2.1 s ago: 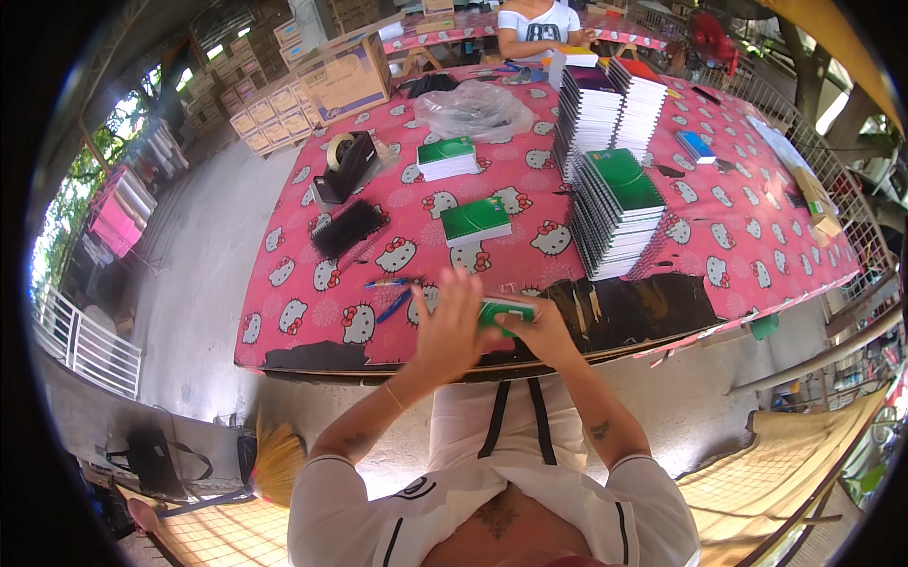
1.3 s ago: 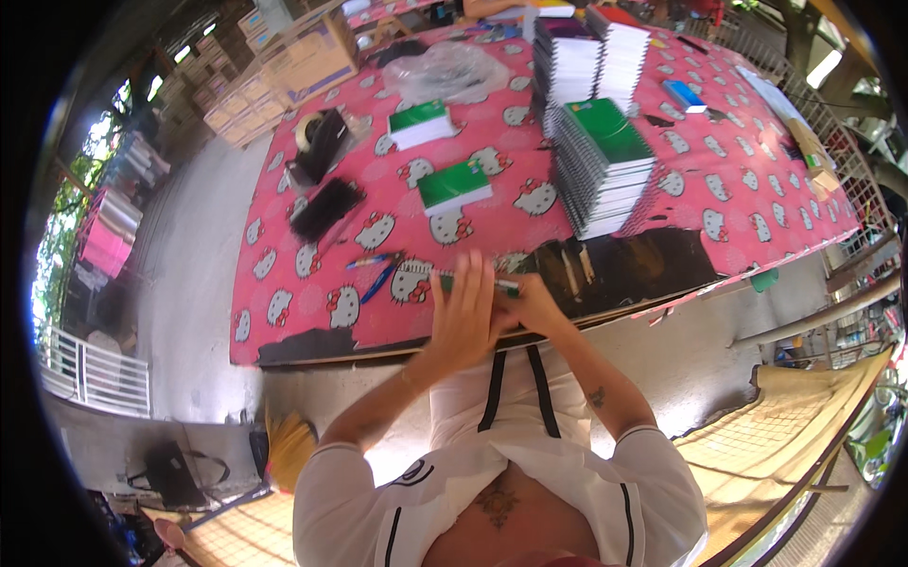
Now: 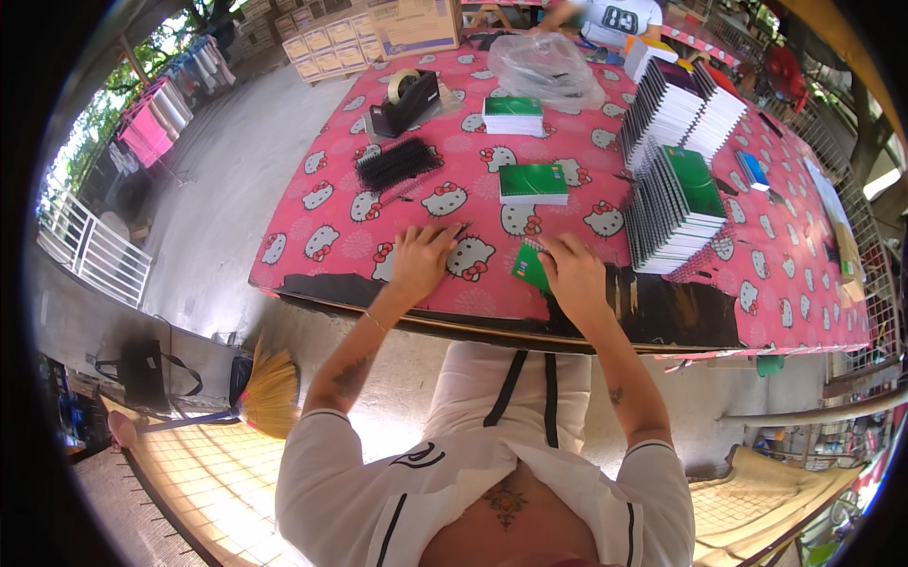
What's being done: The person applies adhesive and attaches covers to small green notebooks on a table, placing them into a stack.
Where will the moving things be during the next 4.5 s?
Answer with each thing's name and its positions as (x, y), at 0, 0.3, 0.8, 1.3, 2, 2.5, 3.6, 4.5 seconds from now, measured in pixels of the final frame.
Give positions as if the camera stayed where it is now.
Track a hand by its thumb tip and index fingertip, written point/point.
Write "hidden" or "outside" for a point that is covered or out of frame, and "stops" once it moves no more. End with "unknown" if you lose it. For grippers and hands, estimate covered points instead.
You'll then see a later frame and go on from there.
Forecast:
green spiral notebook: (539, 269) (535, 269) (531, 267) (646, 175) (695, 180) stops
blue-handled pliers: (451, 234) (501, 284) (440, 241) (424, 233) stops
left hand: (454, 249)/(455, 233) (492, 264)/(508, 274) (452, 250)/(452, 229) (605, 177)/(608, 155) (579, 168)/(573, 155) (529, 199)/(530, 189) (532, 186)/(529, 184) (523, 172)/(517, 173)
right hand: (543, 258)/(543, 243) (543, 263)/(543, 248) (538, 262)/(539, 248) (723, 226)/(736, 209) (797, 285)/(821, 264) (715, 493)/(751, 482) (666, 543)/(667, 515) (566, 206)/(566, 186)

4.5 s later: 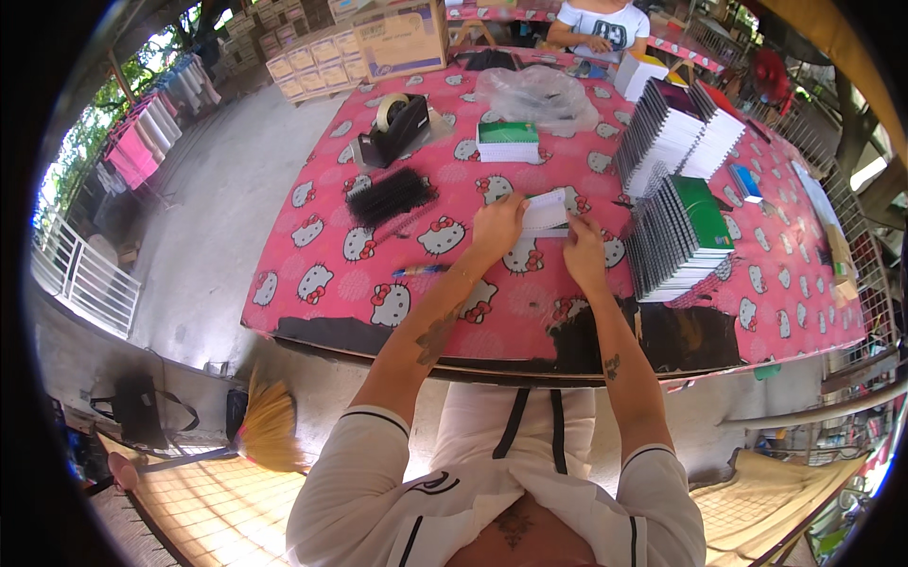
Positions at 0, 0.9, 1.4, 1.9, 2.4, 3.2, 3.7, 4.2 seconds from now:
green spiral notebook: (545, 210) (555, 233) (566, 302) (559, 295) (555, 295) (559, 305) (561, 321) (554, 325)
black spiral coil: (402, 224) (402, 224) (402, 224) (490, 256) (503, 268) (518, 276) (511, 288) (522, 299)
left hand: (525, 204)/(519, 205) (536, 233)/(539, 222) (532, 286)/(537, 262) (490, 258)/(495, 246) (504, 269)/(505, 266) (518, 284)/(520, 272) (512, 290)/(509, 290) (524, 308)/(519, 295)
right hand: (568, 237)/(568, 216) (569, 243)/(592, 207) (568, 296)/(579, 279) (564, 300)/(562, 285) (561, 298)/(556, 281) (560, 306)/(555, 291) (567, 319)/(561, 303) (559, 326)/(554, 310)

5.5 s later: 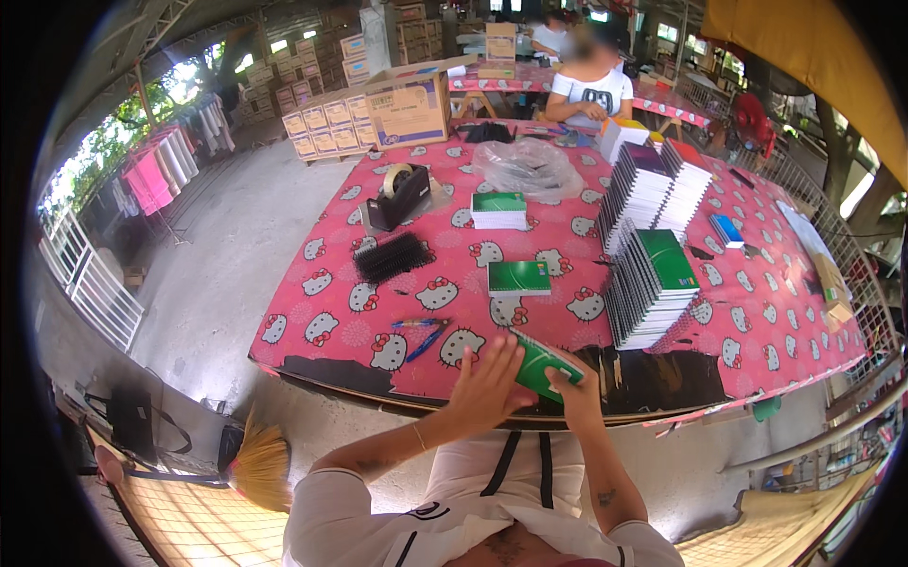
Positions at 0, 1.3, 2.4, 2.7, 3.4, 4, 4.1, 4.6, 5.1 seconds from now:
green spiral notebook: (543, 367) (524, 365) (529, 364) (527, 366) (526, 369) (527, 364) (534, 363) (538, 350) (528, 353)
left hand: (530, 387)/(517, 336) (512, 355)/(511, 344) (534, 379)/(523, 330) (523, 379)/(523, 340) (516, 368)/(530, 344) (540, 392)/(532, 341) (544, 387)/(538, 334) (543, 387)/(534, 350) (456, 338)/(457, 317)
right hand: (542, 370)/(540, 353) (533, 362)/(532, 342) (532, 373)/(530, 356) (531, 375)/(529, 358) (529, 375)/(528, 358) (528, 373)/(527, 353) (529, 373)/(528, 351) (531, 370)/(539, 344) (529, 346)/(532, 335)

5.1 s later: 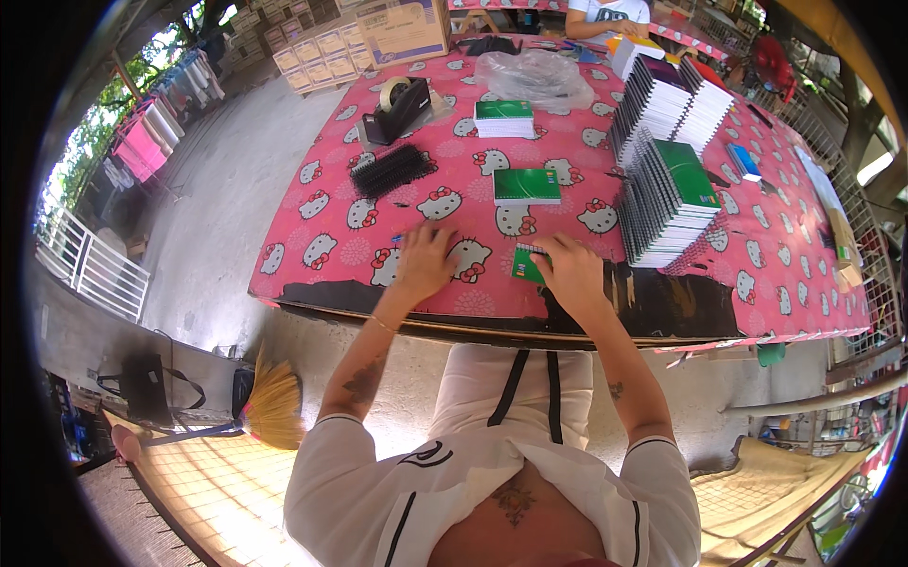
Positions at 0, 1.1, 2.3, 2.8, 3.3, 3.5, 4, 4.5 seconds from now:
green spiral notebook: (536, 265) (524, 257) (650, 228) (697, 160) (690, 171) stops
left hand: (458, 250)/(459, 228) (473, 248)/(479, 226) (619, 212)/(628, 165) (670, 138)/(675, 123) (531, 199)/(537, 188) (522, 201)/(526, 193) (523, 185)/(524, 181) (521, 181)/(521, 178)
right hand: (537, 257)/(540, 245) (527, 258)/(528, 242) (664, 258)/(668, 241) (710, 183)/(720, 174) (696, 246)/(704, 228) (577, 256)/(576, 237) (548, 211)/(561, 192) (552, 202)/(555, 186)

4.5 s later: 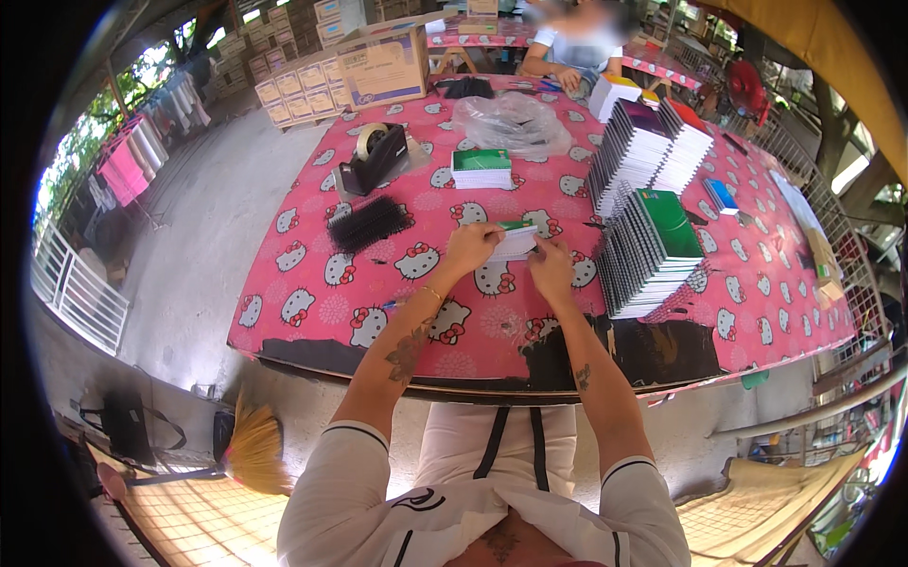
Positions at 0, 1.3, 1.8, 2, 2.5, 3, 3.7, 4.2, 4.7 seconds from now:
green spiral notebook: (512, 235) (506, 299) (519, 312) (537, 314) (529, 323) (526, 321) (526, 330) (539, 331) (538, 339)
black spiral coil: hidden hidden hidden hidden (393, 233) (478, 302) (493, 304) (519, 297) (515, 311)
left hand: (501, 234)/(501, 229) (499, 300)/(501, 274) (502, 310)/(511, 281) (456, 269)/(459, 251) (412, 244)/(408, 236) (477, 308)/(479, 296) (500, 312)/(505, 291) (522, 351)/(504, 300) (530, 362)/(509, 306)
right hand: (532, 254)/(535, 236) (526, 299)/(529, 276) (534, 307)/(539, 289) (548, 314)/(549, 305) (542, 328)/(540, 316) (540, 326)/(534, 311) (538, 330)/(533, 314) (541, 333)/(538, 314) (529, 344)/(525, 323)

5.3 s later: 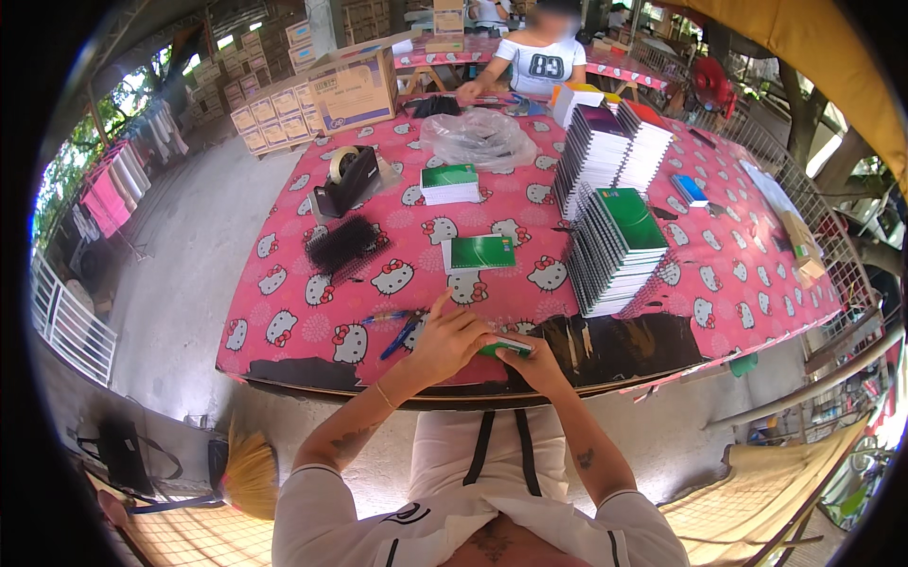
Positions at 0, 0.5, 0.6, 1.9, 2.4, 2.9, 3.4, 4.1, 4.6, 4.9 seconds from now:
green spiral notebook: (497, 344) (489, 341) (490, 337) (501, 342) (503, 348) (618, 179) (631, 219) stops
left hand: (490, 340)/(483, 333) (508, 363)/(485, 308) (510, 369)/(490, 316) (502, 341)/(504, 320) (499, 349)/(501, 333) (588, 211)/(606, 197) (581, 218)/(591, 211) (476, 262)/(475, 254) stops
right hand: (499, 353)/(493, 341) (497, 344)/(491, 329) (494, 344)/(490, 328) (497, 347)/(495, 328) (523, 346)/(523, 341) (662, 254)/(683, 234) (666, 267)/(679, 242) (513, 292)/(518, 272) (502, 275)/(510, 254) (508, 268)/(510, 248)

